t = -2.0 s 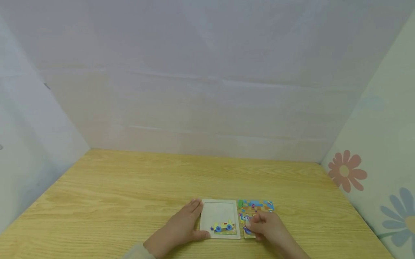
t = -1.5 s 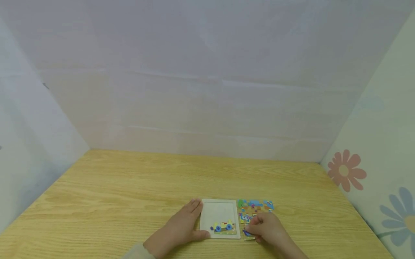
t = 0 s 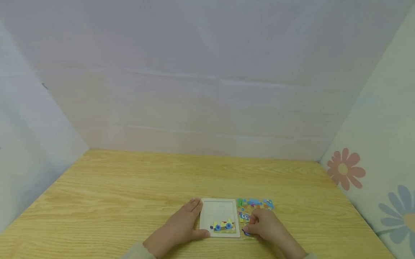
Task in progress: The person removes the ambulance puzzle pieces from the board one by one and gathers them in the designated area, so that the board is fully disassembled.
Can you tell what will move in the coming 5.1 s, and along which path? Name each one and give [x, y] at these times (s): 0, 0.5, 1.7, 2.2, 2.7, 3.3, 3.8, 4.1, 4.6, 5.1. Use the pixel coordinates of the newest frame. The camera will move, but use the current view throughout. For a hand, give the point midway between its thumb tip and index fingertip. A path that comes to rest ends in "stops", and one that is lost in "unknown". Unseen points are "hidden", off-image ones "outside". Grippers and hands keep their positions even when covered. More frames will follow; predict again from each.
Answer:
right hand: [242, 228] [242, 221] [216, 218] [212, 226] stops

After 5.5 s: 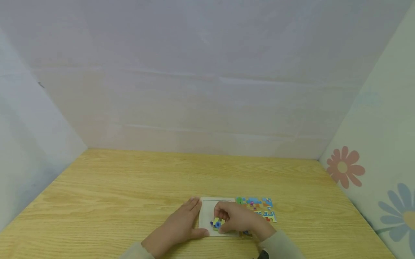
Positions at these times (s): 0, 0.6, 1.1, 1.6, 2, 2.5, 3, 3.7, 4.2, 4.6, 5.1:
yellow edge puzzle piece with blue wheel: [217, 224] [218, 221] [219, 216] [222, 212] [227, 211] [234, 212] [245, 214] [257, 223] [262, 229] [260, 229] [259, 231]
right hand: [212, 225] [210, 216] [211, 210] [214, 206] [219, 204] [227, 205] [238, 208] [249, 217] [253, 223] stops

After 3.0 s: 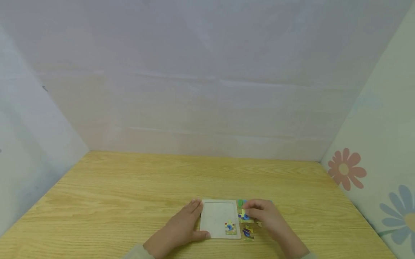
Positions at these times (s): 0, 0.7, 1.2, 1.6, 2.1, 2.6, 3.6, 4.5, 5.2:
yellow edge puzzle piece with blue wheel: [246, 216] [258, 225] [263, 231] [262, 231] [260, 233] stops
right hand: [239, 210] [250, 219] [254, 225] [253, 227] [254, 228] [255, 228] [252, 206] [232, 203] [222, 220]

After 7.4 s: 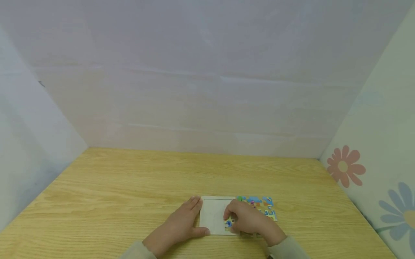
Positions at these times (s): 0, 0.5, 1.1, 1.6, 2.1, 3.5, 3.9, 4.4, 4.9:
yellow corner puzzle piece with blue wheel: [230, 224] [230, 224] [229, 224] [229, 222] [232, 215] [267, 217] [272, 221] [277, 228] [275, 228]
right hand: [223, 226] [224, 225] [222, 223] [223, 217] [224, 208] [259, 208] [264, 212] [269, 220] [267, 222]

